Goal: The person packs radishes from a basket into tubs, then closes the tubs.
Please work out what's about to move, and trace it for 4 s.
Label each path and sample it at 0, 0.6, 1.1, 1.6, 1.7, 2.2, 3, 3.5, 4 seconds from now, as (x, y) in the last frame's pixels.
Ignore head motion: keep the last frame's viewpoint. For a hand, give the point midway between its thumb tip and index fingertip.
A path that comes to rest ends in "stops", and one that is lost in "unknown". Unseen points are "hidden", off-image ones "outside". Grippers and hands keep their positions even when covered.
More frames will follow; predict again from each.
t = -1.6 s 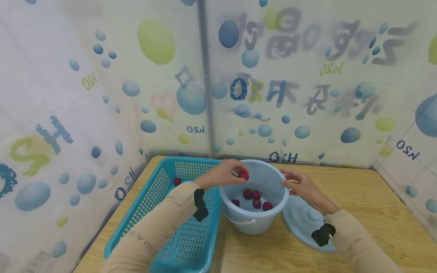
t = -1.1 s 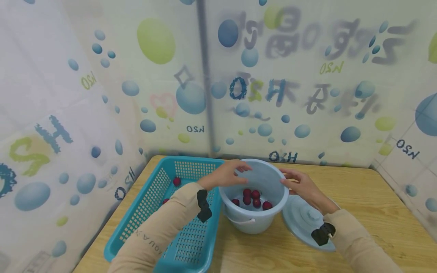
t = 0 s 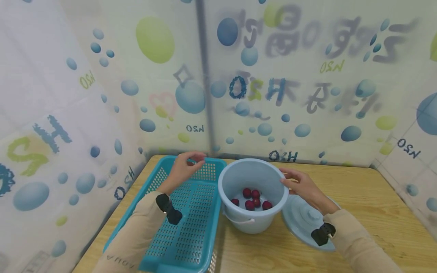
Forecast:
small red radish: (166, 202) (166, 202) (167, 201) (168, 200) (168, 200) (170, 197) (183, 185) (191, 180) (199, 177)
left hand: (202, 160) (179, 182) (171, 197) (169, 201) (169, 201) (171, 198) (183, 186) (191, 181) (199, 178)

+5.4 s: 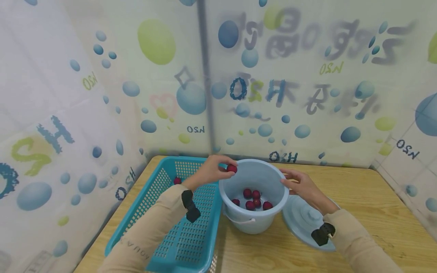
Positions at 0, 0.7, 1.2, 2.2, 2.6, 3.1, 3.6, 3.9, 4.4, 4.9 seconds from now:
small red radish: (232, 169) (240, 175) hidden hidden hidden hidden hidden hidden hidden hidden
left hand: (233, 170) (242, 176) (244, 175) (200, 161) (186, 167) (179, 174) (177, 179) (176, 181) stops

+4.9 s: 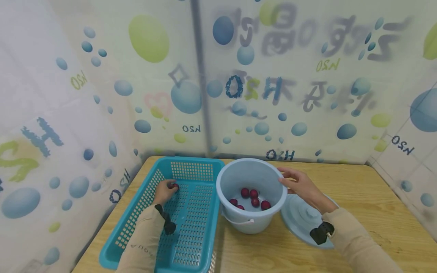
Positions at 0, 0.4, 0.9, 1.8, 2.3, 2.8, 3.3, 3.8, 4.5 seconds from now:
small red radish: (175, 187) (176, 187) (176, 188) (182, 178) (181, 172) (193, 170) (203, 171) (217, 173) (236, 174)
left hand: (172, 184) (174, 187) (174, 188) (181, 178) (180, 171) (191, 170) (202, 172) (217, 174) (236, 175)

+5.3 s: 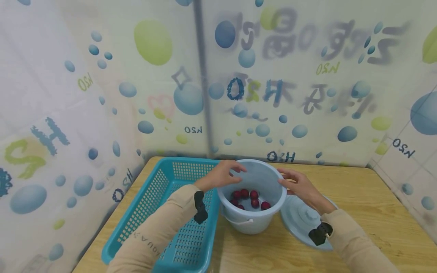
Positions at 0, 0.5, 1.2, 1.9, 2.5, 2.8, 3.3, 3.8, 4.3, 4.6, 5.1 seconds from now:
left hand: (241, 175) (244, 171) (257, 161) (291, 166) (319, 184) (317, 194) (296, 197) (288, 201) (286, 201) stops
right hand: (274, 174) (274, 174) (284, 175) (313, 180) (328, 183) (334, 189) (339, 196) (338, 202) (335, 210) stops

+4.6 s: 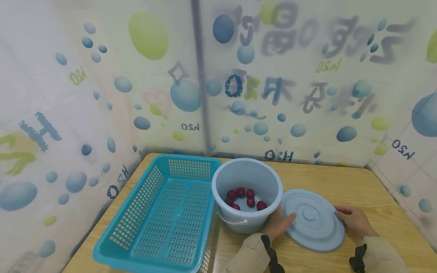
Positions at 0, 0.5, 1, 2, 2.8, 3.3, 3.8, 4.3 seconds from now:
light blue round tub lid: (311, 219) (313, 219) (313, 221) (318, 223) (330, 219) (352, 209) (354, 190) (315, 172)
left hand: (283, 203) (282, 202) (281, 203) (281, 206) (291, 204) (308, 194) (308, 174) (273, 159)
right hand: (332, 211) (333, 211) (333, 211) (339, 209) (353, 205) (378, 192) unknown

